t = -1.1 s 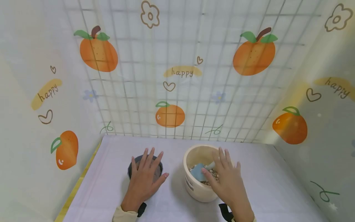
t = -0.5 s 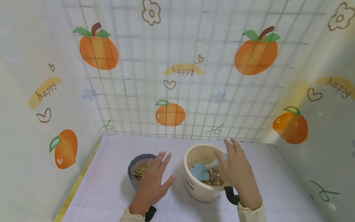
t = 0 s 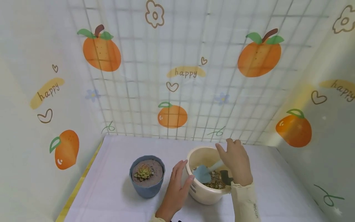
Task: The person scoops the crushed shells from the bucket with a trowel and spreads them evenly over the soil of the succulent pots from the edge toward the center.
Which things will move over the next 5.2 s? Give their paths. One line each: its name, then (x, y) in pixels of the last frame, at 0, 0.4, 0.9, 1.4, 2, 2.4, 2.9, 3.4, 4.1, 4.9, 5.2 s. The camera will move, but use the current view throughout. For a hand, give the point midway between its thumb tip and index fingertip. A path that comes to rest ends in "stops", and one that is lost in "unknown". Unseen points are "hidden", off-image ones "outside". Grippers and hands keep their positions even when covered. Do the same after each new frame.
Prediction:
light blue plastic trowel: (209, 170) (207, 168) (204, 165) (206, 158) (206, 163) (205, 166) (206, 165) (206, 165) (207, 167) (206, 168) (207, 170)
right hand: (231, 142) (229, 146) (217, 149) (215, 146) (215, 149) (215, 150) (217, 147) stops

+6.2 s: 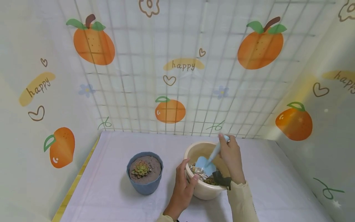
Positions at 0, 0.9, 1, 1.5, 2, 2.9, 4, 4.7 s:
light blue plastic trowel: (210, 161) (212, 158) (212, 158) (212, 150) (200, 146) (172, 152) (169, 147) (204, 140)
left hand: (203, 163) (203, 163) (204, 163) (203, 163) (189, 156) (158, 149) (160, 150) (192, 151)
right hand: (230, 134) (236, 134) (238, 134) (239, 128) (226, 122) (192, 128) (190, 127) (230, 120)

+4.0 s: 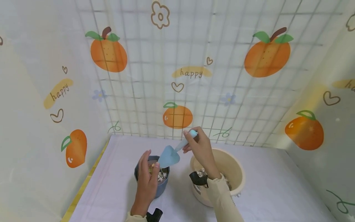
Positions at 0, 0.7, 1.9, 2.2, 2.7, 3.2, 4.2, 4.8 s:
light blue plastic trowel: (175, 151) (211, 146) (206, 165) (208, 167) (205, 169) (206, 168) (212, 167) (217, 163)
left hand: (167, 153) (198, 156) (213, 165) unknown
right hand: (197, 132) (237, 126) (218, 149) (220, 149) (215, 153) (219, 148) (232, 138) (241, 137)

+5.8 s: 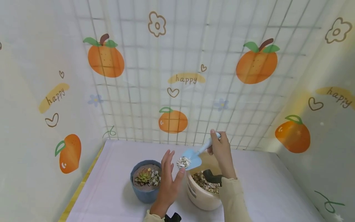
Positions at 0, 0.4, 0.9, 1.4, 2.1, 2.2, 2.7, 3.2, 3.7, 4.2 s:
light blue plastic trowel: (197, 154) (184, 154) (172, 158) (169, 161) (167, 159) (167, 158) (172, 151) (199, 146) (213, 150) (210, 157)
left hand: (189, 156) (174, 152) (167, 153) (167, 153) (163, 153) (163, 153) (167, 153) (187, 152) (200, 156) (203, 160)
right hand: (221, 131) (207, 132) (194, 135) (188, 140) (186, 138) (186, 138) (195, 134) (228, 130) (240, 136) (230, 140)

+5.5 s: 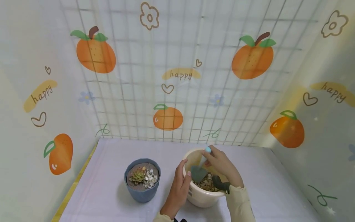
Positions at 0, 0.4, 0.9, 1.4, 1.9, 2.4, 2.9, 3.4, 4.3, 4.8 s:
light blue plastic trowel: (201, 167) (200, 169) (199, 170) (201, 172) (204, 172) (207, 168) (209, 167) (209, 162) (186, 153) (174, 154)
right hand: (213, 151) (212, 153) (212, 153) (215, 148) (220, 144) (227, 141) (230, 141) (231, 137) (209, 129) (199, 131)

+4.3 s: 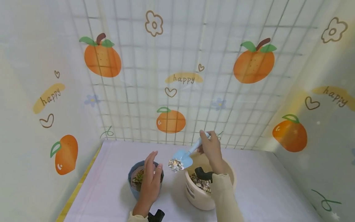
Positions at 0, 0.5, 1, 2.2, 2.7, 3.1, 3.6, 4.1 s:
light blue plastic trowel: (188, 155) (177, 156) (174, 158) (174, 159) (173, 158) (172, 156) (170, 156) (169, 154)
left hand: (171, 155) (154, 157) (148, 164) (147, 166) unknown
right hand: (211, 131) (201, 133) (198, 136) (196, 137) (196, 137) (195, 136) (194, 137) (193, 137)

